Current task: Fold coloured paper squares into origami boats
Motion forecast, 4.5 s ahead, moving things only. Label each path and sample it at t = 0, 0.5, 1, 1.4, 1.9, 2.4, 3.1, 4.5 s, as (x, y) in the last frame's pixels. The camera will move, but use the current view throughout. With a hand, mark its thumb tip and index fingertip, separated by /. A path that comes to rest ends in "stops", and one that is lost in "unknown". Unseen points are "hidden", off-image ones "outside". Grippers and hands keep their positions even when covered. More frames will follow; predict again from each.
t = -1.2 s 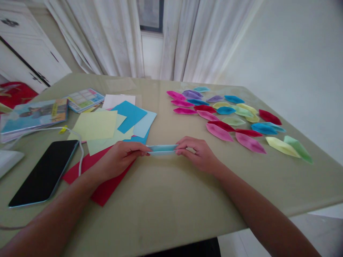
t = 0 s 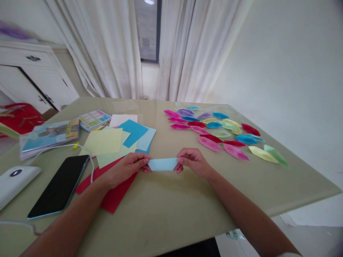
light blue origami boat: (162, 164) (167, 151) (205, 111) stops
left hand: (152, 160)/(152, 165) (146, 149)/(148, 148) (155, 155)/(156, 160) (154, 156)/(156, 163) (152, 154)/(152, 163) (145, 151)/(128, 160) (147, 157)/(146, 146) unknown
right hand: (177, 160)/(177, 162) (181, 150)/(179, 150) (206, 119)/(207, 115) (206, 114)/(206, 110) (209, 111)/(210, 108) (160, 168)/(170, 169) (154, 187)/(166, 188) (153, 187)/(165, 187)

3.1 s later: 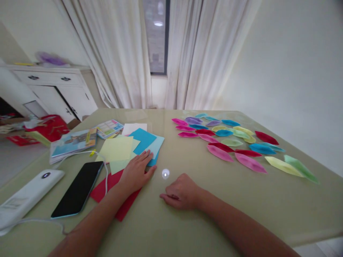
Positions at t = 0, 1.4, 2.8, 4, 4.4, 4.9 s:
light green paper square: hidden hidden (146, 159) (146, 155) (161, 154) (176, 173)
stack of coloured paper squares: (124, 149) hidden (134, 148) stops
right hand: (162, 197)/(174, 199) (161, 197)/(173, 198) (162, 192)/(173, 192) (163, 193)/(174, 193) (169, 172)/(173, 154) (186, 186)/(183, 182)

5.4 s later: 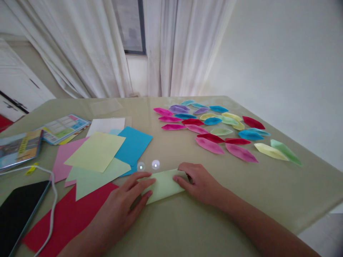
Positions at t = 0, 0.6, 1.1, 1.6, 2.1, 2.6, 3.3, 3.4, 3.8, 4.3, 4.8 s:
left hand: (148, 192)/(155, 181) (143, 198)/(151, 191) (140, 204)/(151, 197) (140, 204)/(151, 198) (141, 205)/(152, 198) (141, 204)/(151, 197) (146, 203)/(151, 197) (144, 204)/(151, 198) (141, 203)/(156, 190) (148, 212)/(167, 188) (159, 218)/(167, 191)
right hand: (174, 179)/(180, 181) (176, 177)/(188, 180) (176, 176)/(185, 180) (177, 176)/(185, 180) (177, 176)/(188, 181) (177, 176)/(187, 181) (177, 176)/(188, 181) (177, 175)/(188, 180) (181, 172)/(186, 176) (182, 174)/(187, 176) (171, 205)/(175, 203)

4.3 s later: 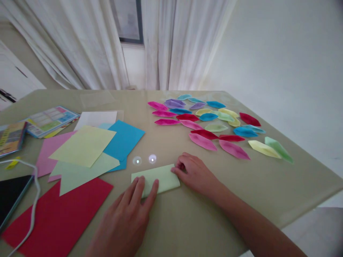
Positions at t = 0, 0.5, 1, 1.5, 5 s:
light green paper square: (156, 180) (148, 178) (142, 217) outside outside
left hand: (136, 207)/(157, 183) (147, 212)/(157, 186) (150, 221)/(153, 189) (133, 229)/(134, 197) unknown
right hand: (173, 170)/(178, 171) (158, 201)/(163, 198) (175, 200)/(173, 185) (177, 200)/(176, 185) outside/(191, 251)

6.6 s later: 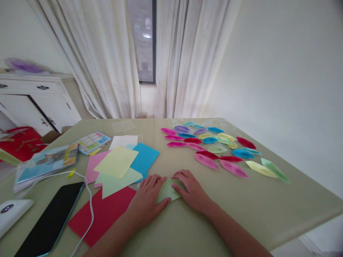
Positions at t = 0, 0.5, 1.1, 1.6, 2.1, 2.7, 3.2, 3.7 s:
right hand: (172, 184)/(171, 181) (174, 197)/(174, 187) (177, 194)/(173, 186) (177, 192)/(174, 186) (174, 192)/(171, 184) (176, 188)/(175, 185) (173, 192)/(172, 191) (171, 188)/(173, 186)

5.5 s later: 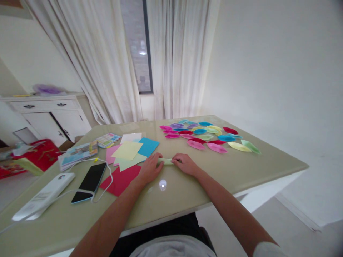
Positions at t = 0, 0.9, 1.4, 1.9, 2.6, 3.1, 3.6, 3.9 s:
right hand: (170, 162)/(171, 161) (170, 167)/(171, 167) (168, 170)/(171, 170) (169, 169)/(169, 160) (169, 170)/(169, 159) (171, 159)/(170, 156) (174, 171)/(169, 168) (170, 167)/(172, 169)

